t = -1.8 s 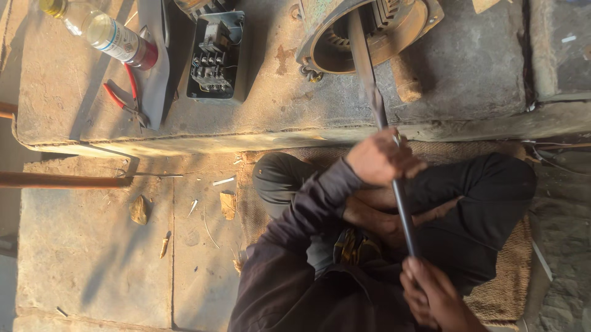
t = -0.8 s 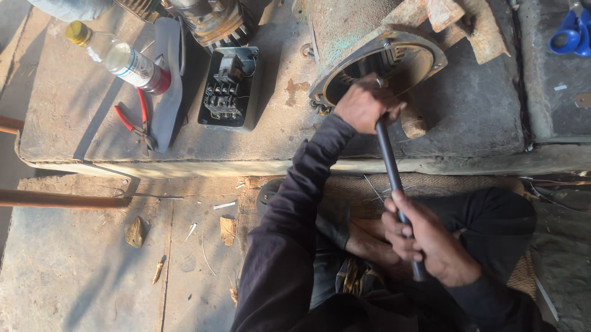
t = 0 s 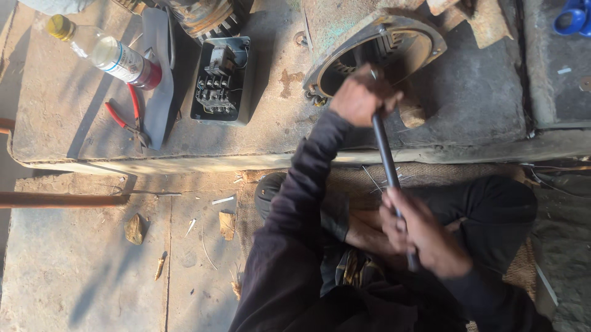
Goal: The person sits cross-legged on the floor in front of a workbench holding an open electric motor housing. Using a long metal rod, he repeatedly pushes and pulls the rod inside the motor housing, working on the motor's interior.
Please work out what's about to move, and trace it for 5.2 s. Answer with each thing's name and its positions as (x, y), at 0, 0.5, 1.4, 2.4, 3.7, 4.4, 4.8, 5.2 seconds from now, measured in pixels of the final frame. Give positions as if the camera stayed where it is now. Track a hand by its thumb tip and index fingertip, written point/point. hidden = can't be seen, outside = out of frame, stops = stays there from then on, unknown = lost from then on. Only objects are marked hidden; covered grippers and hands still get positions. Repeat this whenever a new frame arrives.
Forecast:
long metal rod with flat file blade: (365, 67) (386, 179) (385, 173) (366, 98) (380, 166) (370, 113) (373, 125) (368, 102)
left hand: (401, 99)/(383, 108) (425, 214)/(413, 215) (426, 206)/(408, 207) (401, 134)/(393, 136) (411, 200)/(410, 196) (401, 150)/(398, 148) (411, 159)/(402, 159) (395, 143)/(397, 138)
right hand: (397, 199)/(393, 216) (428, 308)/(419, 310) (425, 314)/(423, 305) (392, 244)/(387, 253) (410, 299)/(406, 299) (407, 253)/(402, 268) (406, 273)/(396, 281) (408, 240)/(398, 257)

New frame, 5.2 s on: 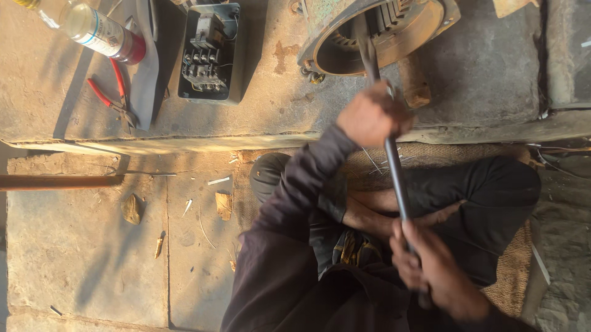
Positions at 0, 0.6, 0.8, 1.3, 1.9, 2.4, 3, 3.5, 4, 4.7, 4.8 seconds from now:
long metal rod with flat file blade: (375, 78) (367, 45) (374, 86) (366, 51) (381, 135) (363, 44) (371, 87) (367, 86) (367, 73) stops
left hand: (404, 124)/(405, 118) (407, 81)/(393, 87) (417, 132)/(407, 133) (406, 90)/(387, 98) (420, 175)/(404, 174) (404, 83)/(390, 90) (411, 129)/(402, 128) (409, 121)/(389, 133) (412, 109)/(393, 119) stops
right hand: (412, 226)/(401, 242) (407, 191)/(382, 192) (421, 241)/(403, 249) (407, 196)/(392, 210) (417, 287)/(405, 300) (402, 194)/(388, 209) (400, 239)/(386, 254) (397, 259)/(381, 251) (402, 244)/(387, 240) (391, 232)/(381, 232) (387, 229)/(380, 231)

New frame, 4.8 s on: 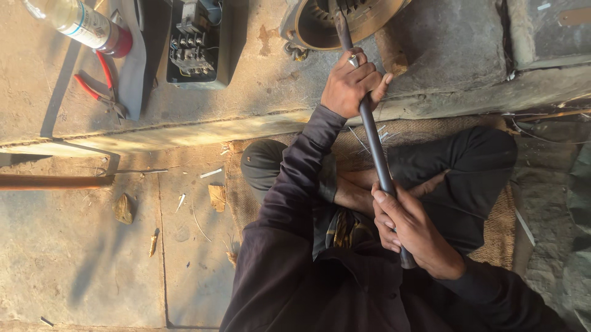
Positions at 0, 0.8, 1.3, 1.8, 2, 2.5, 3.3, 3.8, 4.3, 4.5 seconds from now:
long metal rod with flat file blade: (346, 42) (356, 64) (355, 70) (348, 36) (351, 55) (352, 65) (368, 74) (358, 35) (354, 54) (368, 77)
left hand: (391, 76)/(375, 85) (399, 97)/(381, 106) (399, 103)/(383, 110) (396, 71)/(374, 85) (395, 90)/(376, 98) (397, 100)/(377, 108) (419, 98)/(391, 110) (401, 61)/(381, 75) (400, 89)/(380, 102) (417, 113)/(406, 115)
right hand: (379, 195)/(373, 200) (391, 220)/(379, 221) (391, 221)/(378, 220) (382, 186)/(371, 187) (386, 212)/(377, 211) (384, 222)/(375, 219) (415, 243)/(391, 230) (408, 191)/(386, 187) (392, 209)/(383, 217) (429, 240)/(415, 237)

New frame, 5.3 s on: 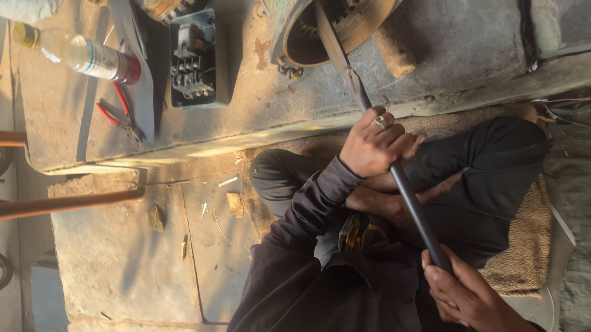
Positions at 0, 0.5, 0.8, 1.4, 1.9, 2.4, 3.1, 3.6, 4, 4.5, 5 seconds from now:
long metal rod with flat file blade: (364, 101) (331, 25) (409, 171) (398, 163) (372, 110) (340, 51) (352, 89) (355, 105) (335, 56) (330, 48) (333, 56)
left hand: (414, 140)/(399, 145) (377, 59)/(373, 59) (449, 207)/(462, 207) (448, 211)/(453, 206) (420, 151)/(421, 147) (380, 94)/(380, 89) (395, 132)/(397, 123) (406, 127)/(391, 135) (383, 83)/(377, 86) (375, 80)/(368, 81) (381, 101)/(378, 98)
right hand: (431, 274)/(420, 265) (401, 182)/(397, 191) (450, 280)/(440, 280) (472, 292)/(459, 300) (451, 249)/(436, 260) (415, 187)/(400, 207) (425, 251)/(410, 253) (423, 262)/(412, 259) (398, 204)/(385, 215) (388, 197)/(376, 207) (388, 197)/(380, 212)

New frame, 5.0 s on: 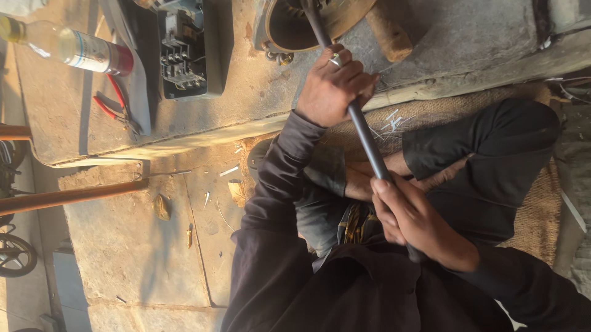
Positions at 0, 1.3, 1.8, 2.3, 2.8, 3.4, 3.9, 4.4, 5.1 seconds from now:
long metal rod with flat file blade: (323, 40) (318, 33) (329, 56) (327, 43) (321, 8) (353, 90) (404, 192) (414, 161) (387, 120)
left hand: (375, 86)/(372, 84) (378, 73)/(358, 79) (385, 99)/(375, 101) (387, 86)/(368, 89) (377, 34)/(363, 41) (403, 144)/(409, 133) (463, 260)/(456, 259) (464, 240)/(476, 235) (435, 178)/(440, 168)
right hand: (382, 187)/(375, 202) (370, 179)/(369, 195) (384, 204)/(379, 217) (381, 192)/(371, 203) (382, 138)/(376, 155) (423, 245)/(409, 243) (458, 300)/(454, 294) (462, 301)/(463, 291) (440, 275)/(439, 263)

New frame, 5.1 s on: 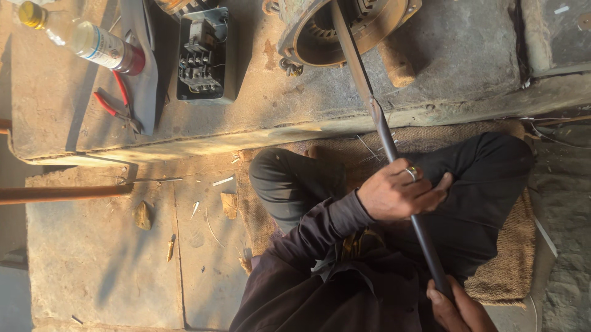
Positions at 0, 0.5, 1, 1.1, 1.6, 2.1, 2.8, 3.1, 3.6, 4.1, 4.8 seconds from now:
long metal rod with flat file blade: (387, 141) (357, 56) (376, 103) (375, 95) (376, 101) (361, 67) (369, 125) (351, 59) (368, 131) (345, 31) (374, 109)
left hand: (434, 194)/(439, 184) (390, 112)/(382, 109) (407, 154)/(402, 153) (403, 147)/(402, 145) (403, 161)/(402, 156) (397, 120)/(392, 121) (400, 170)/(408, 165) (382, 112)/(380, 114) (401, 185)/(399, 184) (375, 85)/(374, 83) (402, 148)/(397, 149)
right hand: (430, 294)/(428, 283) (394, 191)/(385, 202) (422, 233)/(412, 244) (423, 226)/(413, 237) (425, 236)/(411, 244) (404, 203)/(394, 217) (403, 263)/(393, 266) (382, 193)/(375, 208) (409, 268)/(399, 280) (380, 159)/(382, 179) (420, 227)/(409, 250)

